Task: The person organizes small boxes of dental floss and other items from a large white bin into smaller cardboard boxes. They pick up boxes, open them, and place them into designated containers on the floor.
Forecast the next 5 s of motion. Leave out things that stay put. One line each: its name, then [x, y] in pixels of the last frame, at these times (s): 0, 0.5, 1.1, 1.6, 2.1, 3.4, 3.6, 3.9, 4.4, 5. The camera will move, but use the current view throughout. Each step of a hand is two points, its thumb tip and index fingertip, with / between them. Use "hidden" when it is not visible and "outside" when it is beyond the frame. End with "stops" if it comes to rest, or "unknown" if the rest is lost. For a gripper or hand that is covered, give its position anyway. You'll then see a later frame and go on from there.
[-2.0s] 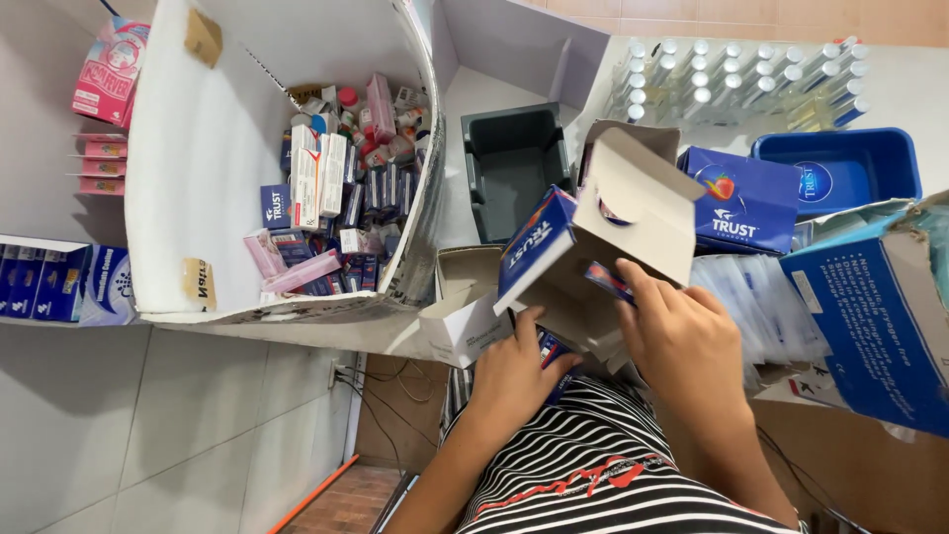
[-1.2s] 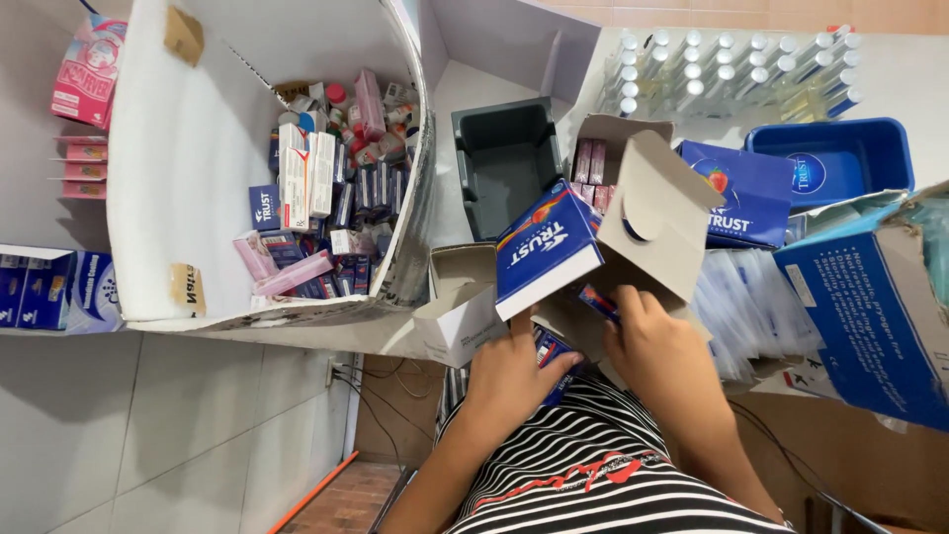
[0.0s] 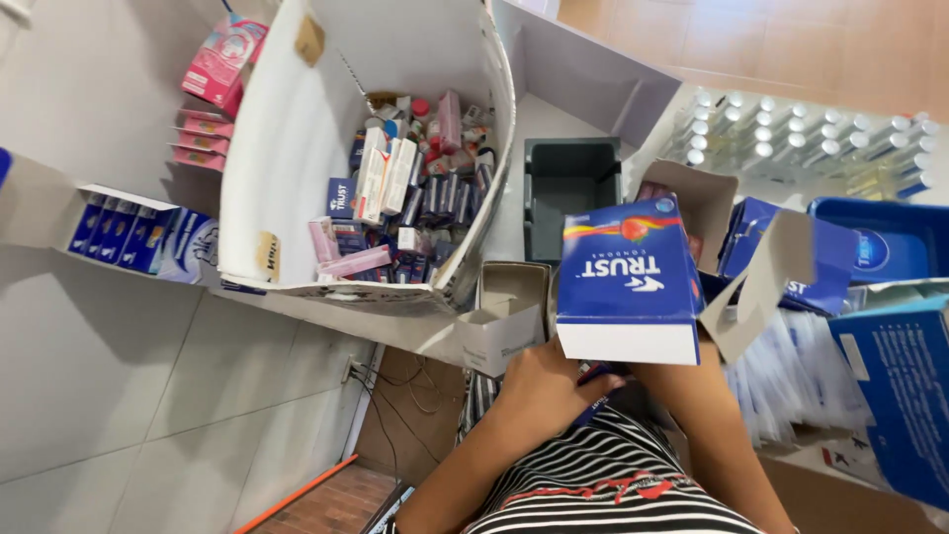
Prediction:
blue Trust display carton: [630, 279] [322, 140] [307, 175] stops
bunch of small blue Trust packs: [596, 386] [424, 286] [396, 212] [557, 306] [507, 307] [482, 320] stops
small blue Trust pack: hidden [625, 300] [615, 244] [598, 246] [557, 281] hidden hidden hidden hidden hidden
blue KoolFever display carton: [144, 237] [144, 237] [144, 237] [144, 237] [144, 237] [144, 237] [144, 237] [177, 263] [168, 338] [170, 369]
blue KoolFever pack: [142, 239] [142, 239] [142, 239] [142, 239] [142, 239] [142, 239] [142, 239] [173, 259] [163, 347] [141, 395]
blue KoolFever pack: [120, 233] [120, 233] [120, 233] [120, 233] [120, 233] [120, 233] [120, 233] [146, 252] [136, 334] [116, 388]
blue KoolFever pack: [102, 227] [102, 227] [102, 227] [102, 227] [102, 227] [102, 227] [102, 227] [125, 247] [118, 324] [98, 380]
blue KoolFever pack: [86, 223] [86, 223] [86, 223] [86, 223] [86, 223] [86, 223] [86, 223] [100, 244] [96, 319] [75, 376]
left hand: [619, 385]/[598, 350] [427, 242]/[401, 204] [420, 199]/[358, 159] [575, 300]/[553, 265] [521, 302]/[487, 266] [350, 325]/[319, 295] [235, 309]/[154, 293] [234, 290]/[195, 277] [203, 381]/[202, 376] [194, 415]/[194, 425]
right hand: [628, 343]/[625, 318] [626, 322]/[634, 322] [622, 267]/[637, 225] [608, 248]/[614, 215] [571, 306]/[573, 258] [521, 319]/[524, 292] [495, 346]/[495, 330] [360, 423]/[346, 412] [280, 417]/[265, 407] [357, 358]/[336, 333]

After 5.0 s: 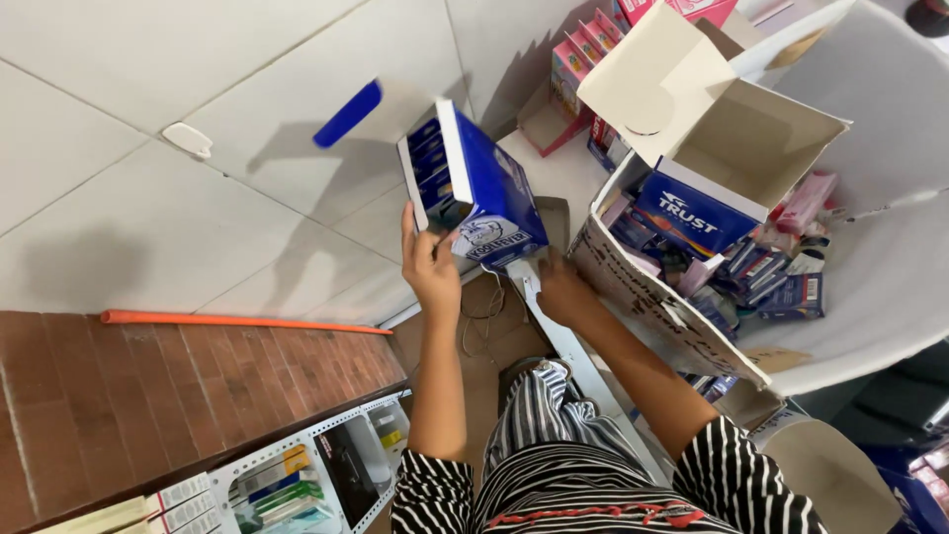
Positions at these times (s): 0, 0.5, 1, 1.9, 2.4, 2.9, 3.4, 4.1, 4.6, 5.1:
blue KoolFever display carton: [472, 193] [508, 252] outside outside outside outside [920, 155] [894, 186] [912, 192] [947, 219]
blue KoolFever pack: [440, 193] [485, 260] outside outside outside outside outside outside outside outside
blue KoolFever pack: [434, 172] [488, 227] [925, 512] outside outside outside outside [932, 149] outside [941, 194]
blue KoolFever pack: [430, 154] [493, 198] outside outside outside outside outside outside outside outside
blue KoolFever pack: [426, 138] [497, 174] outside outside outside outside outside outside outside outside
left hand: [442, 236]/[440, 245] [449, 311]/[435, 338] [639, 492]/[669, 488] outside outside outside [849, 119]/[864, 118] [829, 162]/[837, 156] [853, 194]/[870, 170] [812, 240]/[844, 226]
right hand: [539, 295]/[542, 261] [581, 376]/[568, 349] outside outside outside unknown

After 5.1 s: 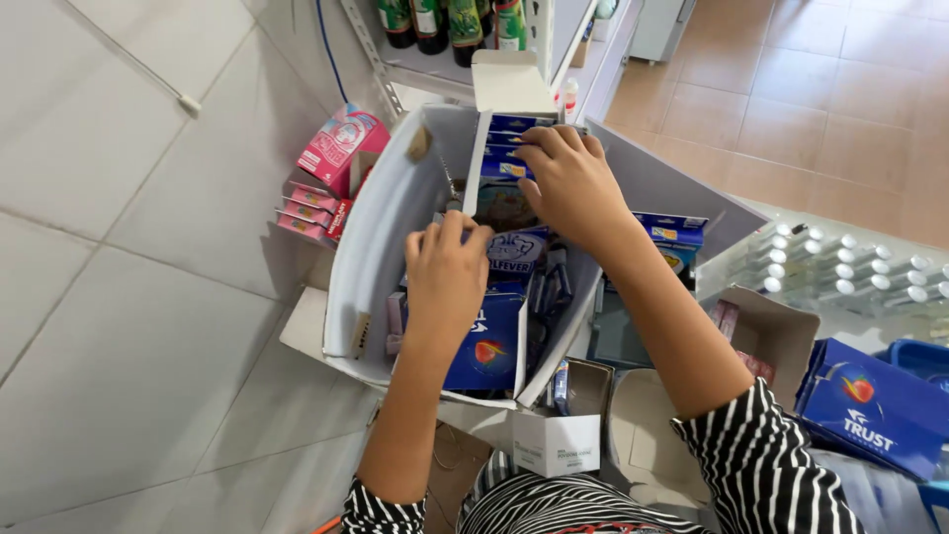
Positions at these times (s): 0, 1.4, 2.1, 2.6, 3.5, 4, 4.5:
blue KoolFever display carton: [512, 200] [505, 200] [509, 198] [513, 201] [531, 197] [530, 209] [526, 194]
blue KoolFever pack: [507, 181] [714, 303] [649, 271] [659, 227] stops
blue KoolFever pack: [512, 141] [508, 174] [510, 172] [512, 178] [517, 190] [565, 208] [718, 296]
blue KoolFever pack: [516, 123] [512, 124] [516, 122] [521, 130] [519, 158] [523, 192] [527, 223]
left hand: [481, 254]/[488, 233] [487, 245]/[485, 221] [491, 241]/[488, 225] [493, 251]/[493, 239] [497, 258]/[504, 250] stops
right hand: [522, 190]/[520, 158] [719, 315]/[743, 275] [654, 276]/[667, 230] [538, 195]/[539, 165] [529, 208]/[536, 182] [573, 222]/[600, 185] [725, 315]/[748, 279]

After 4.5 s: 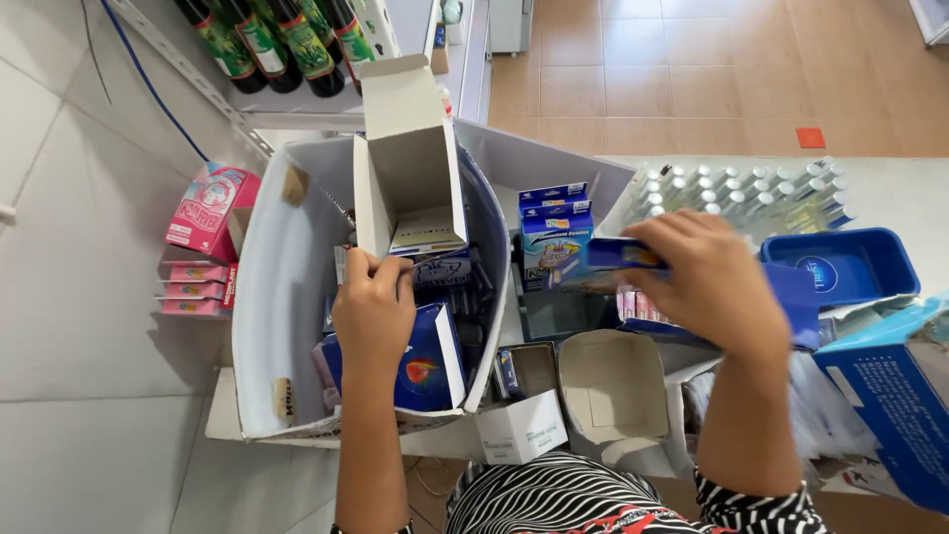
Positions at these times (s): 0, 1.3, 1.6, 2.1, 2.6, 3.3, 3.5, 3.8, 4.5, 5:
blue KoolFever display carton: [415, 205] [395, 209] [406, 204] [405, 208] [428, 218] [419, 196] [417, 195] [416, 195] [392, 198] outside
blue KoolFever pack: [608, 260] [538, 233] stops
blue KoolFever pack: [424, 233] [426, 251] [419, 249] [409, 234] [437, 174] [572, 272] [566, 280] [555, 271] [541, 279] [541, 279]
left hand: [407, 271]/[405, 268] [407, 286]/[410, 282] [406, 292]/[411, 288] [404, 293]/[410, 289] [405, 289]/[410, 284] [405, 278]/[405, 270] [406, 278]/[404, 271] [405, 278]/[403, 273] [370, 274]/[373, 270] [111, 508]/[93, 528]
right hand: [620, 275]/[630, 237] [409, 215]/[402, 191] [442, 267]/[424, 235] [422, 250]/[419, 232] [505, 139]/[495, 123] [588, 245]/[572, 231] [581, 257]/[558, 244] [550, 241]/[539, 229] [568, 246]/[582, 219] [409, 402]/[388, 369]

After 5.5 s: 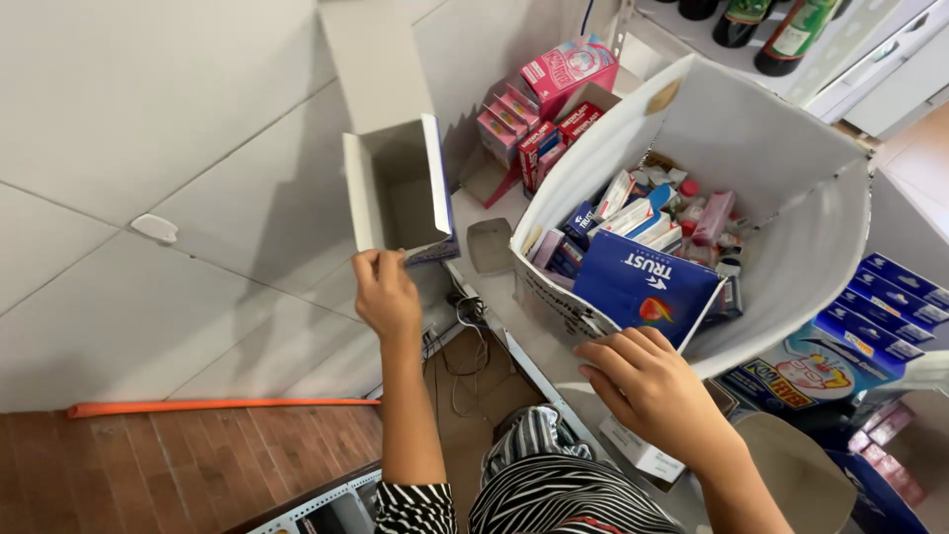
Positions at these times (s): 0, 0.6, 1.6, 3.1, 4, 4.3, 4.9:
blue Trust display carton: [645, 292] [645, 292] [645, 292] [645, 292] [645, 292] [654, 317] [737, 253]
blue KoolFever display carton: [403, 193] [423, 198] [445, 186] stops
large white cardboard bin: [690, 223] [690, 223] [690, 223] [729, 249] [725, 243] [723, 243] [723, 233]
left hand: [393, 262]/[398, 260] [423, 228]/[420, 227] [521, 270]/[524, 262] [587, 273]/[605, 257] [641, 269]/[645, 229] [661, 336]/[690, 262] [660, 299]/[688, 290]
right hand: [586, 376]/[583, 357] [591, 375]/[588, 360] [612, 412]/[609, 397] [628, 393]/[631, 370] [625, 399]/[639, 378] [614, 406]/[627, 381] [712, 427]/[737, 403]

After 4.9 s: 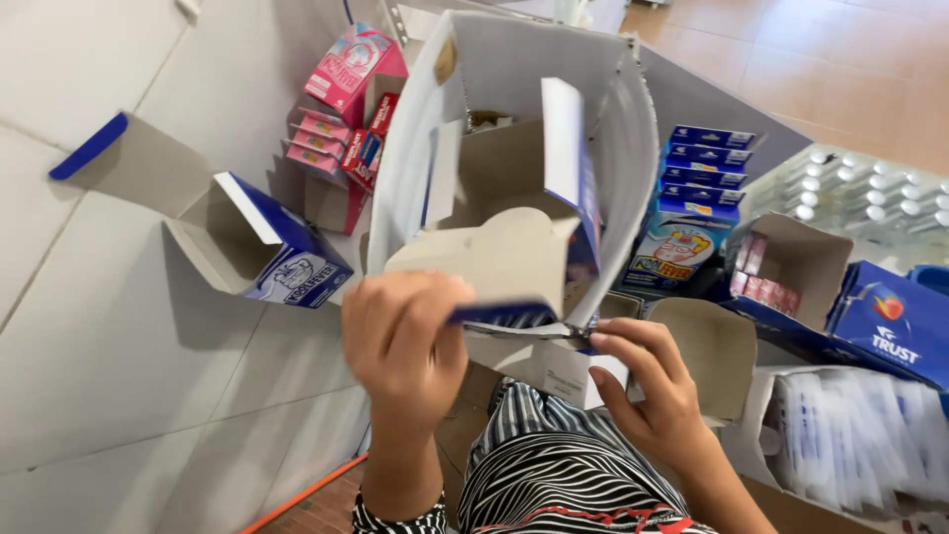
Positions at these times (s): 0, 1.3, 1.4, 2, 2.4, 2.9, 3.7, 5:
blue Trust display carton: [512, 215] [750, 384] [761, 382] [782, 341] [525, 310] [205, 294] [152, 219] [144, 213]
left hand: [459, 299]/[467, 285] [643, 351]/[659, 338] [648, 377]/[663, 347] [660, 412]/[669, 389] [440, 382]/[395, 388] [263, 364]/[146, 393] [228, 269]/[159, 267] [358, 281]/[328, 268]
right hand: [594, 366]/[599, 339] [779, 436]/[815, 438] [781, 415]/[836, 416] [606, 449]/[651, 443] [582, 448]/[610, 453] [324, 347]/[298, 335] [209, 308]/[155, 275] [488, 377]/[474, 366]

